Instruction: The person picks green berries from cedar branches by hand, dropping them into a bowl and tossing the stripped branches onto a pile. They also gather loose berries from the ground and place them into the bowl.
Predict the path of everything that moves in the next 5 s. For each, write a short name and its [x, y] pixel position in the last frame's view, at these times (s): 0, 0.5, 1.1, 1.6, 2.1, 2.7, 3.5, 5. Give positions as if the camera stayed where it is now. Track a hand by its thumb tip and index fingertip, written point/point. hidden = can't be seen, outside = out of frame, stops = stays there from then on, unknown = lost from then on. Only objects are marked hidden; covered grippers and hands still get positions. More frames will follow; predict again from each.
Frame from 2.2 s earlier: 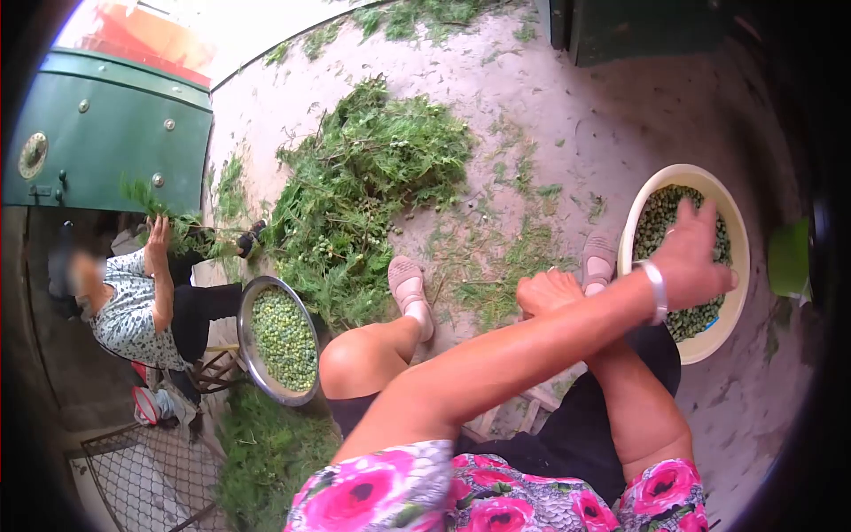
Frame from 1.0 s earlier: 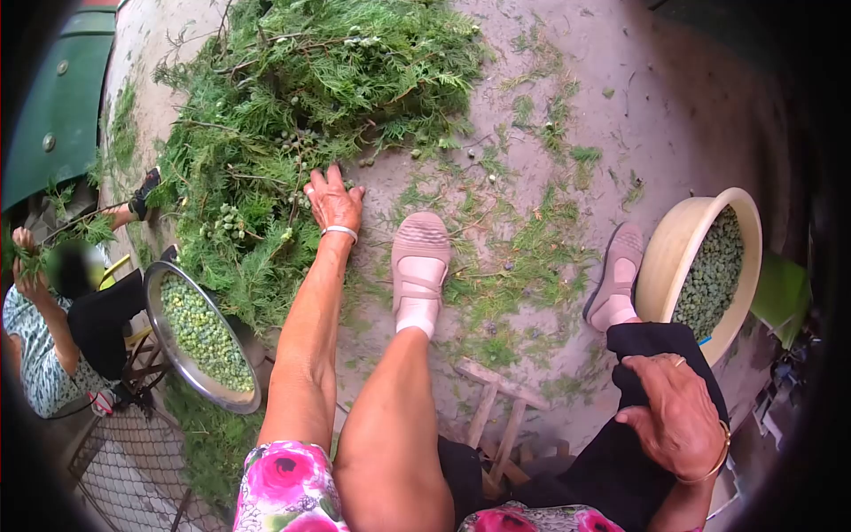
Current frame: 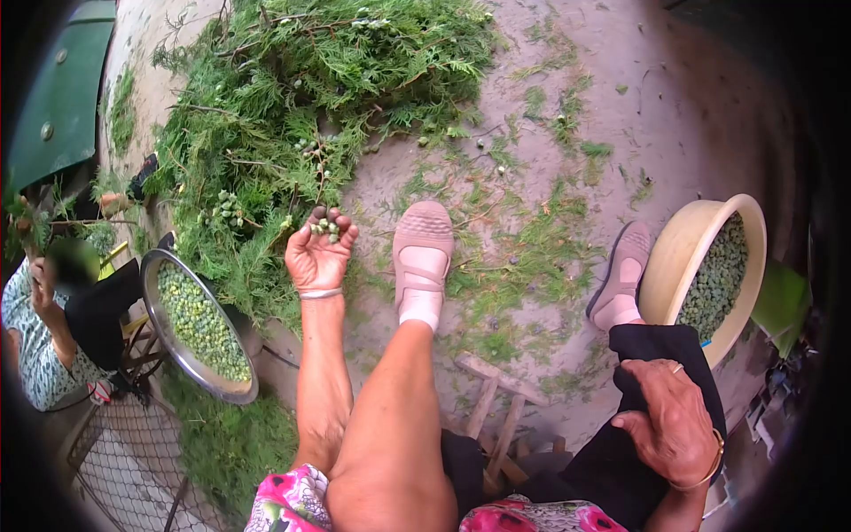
handful of green berries: [324, 229] [365, 146] [540, 201] hidden hidden hidden hidden hidden
cluster of green berries: hidden hidden hidden hidden [396, 201] [392, 196] [405, 185] [494, 170]
left hand: [305, 225]/[319, 208] [377, 143]/[367, 136] [559, 205]/[567, 184] [435, 142]/[443, 121] [362, 197]/[356, 183] [395, 206]/[398, 185] [409, 178]/[411, 172] [496, 176]/[500, 168]
right hand: [610, 429]/[634, 369] [611, 425]/[633, 366] [614, 441]/[627, 383] [607, 444]/[618, 387] [600, 447]/[611, 388] [599, 445]/[610, 385] [606, 441]/[619, 383] [615, 444]/[628, 390]

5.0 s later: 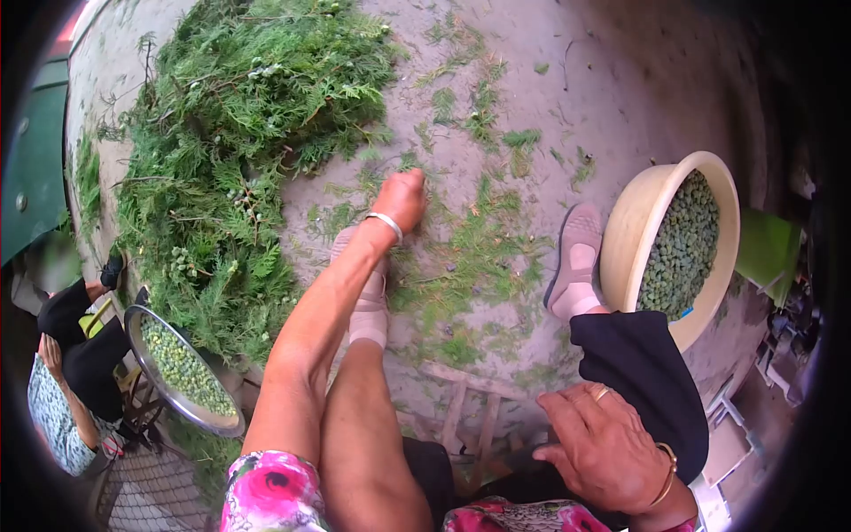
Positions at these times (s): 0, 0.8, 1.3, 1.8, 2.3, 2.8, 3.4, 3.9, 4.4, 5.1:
cluster of green berries: [410, 184] outside outside outside [606, 495] [634, 484] [693, 490] hidden hidden hidden
left hand: [413, 189]/[416, 181] outside outside unknown
right hand: [543, 457]/[546, 403] [492, 522]/[424, 507] outside/[492, 518] outside/[634, 524] outside/[631, 491] [607, 509]/[625, 451] [702, 480]/[691, 477] [734, 351]/[750, 322] [644, 436]/[686, 378] [622, 443]/[657, 392]

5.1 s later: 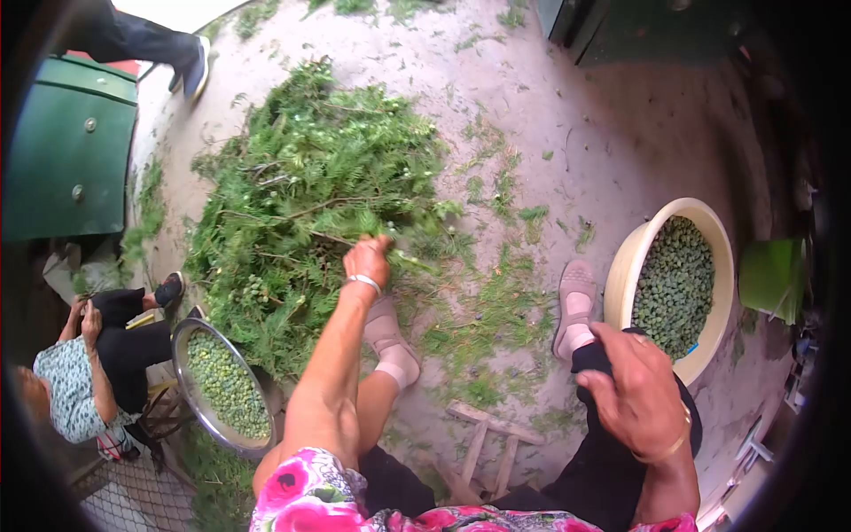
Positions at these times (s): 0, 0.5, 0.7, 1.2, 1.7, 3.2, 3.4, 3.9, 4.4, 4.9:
leafy cedar branch: [406, 246] [394, 510] outside outside outside outside outside outside outside outside
left hand: [375, 252]/[382, 240] [388, 528]/[404, 518] outside outside outside outside outside outside outside outside
right hand: [590, 376]/[602, 330] outside/[573, 514] unknown

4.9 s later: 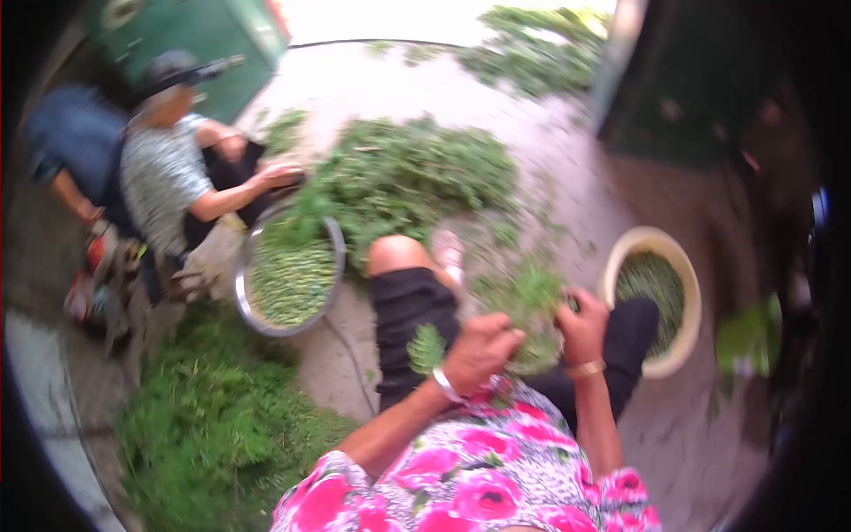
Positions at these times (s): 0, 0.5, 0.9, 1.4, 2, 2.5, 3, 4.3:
leafy cedar branch: [529, 317] [545, 296] [550, 298] [551, 307] [535, 313] [522, 316] [470, 289] [550, 289]
left hand: [521, 335]/[507, 342] [524, 306]/[528, 313] [523, 288]/[526, 295] [535, 310]/[535, 317] [531, 314]/[521, 326] [519, 315]/[503, 326] [456, 275]/[456, 287] [529, 276]/[542, 274]
right hand: [559, 307]/[557, 303] [701, 287]/[716, 275] [596, 308]/[582, 302] [562, 326]/[561, 310] [563, 321]/[558, 309] [552, 321]/[545, 311] [563, 344]/[557, 342] [559, 335]/[559, 326]

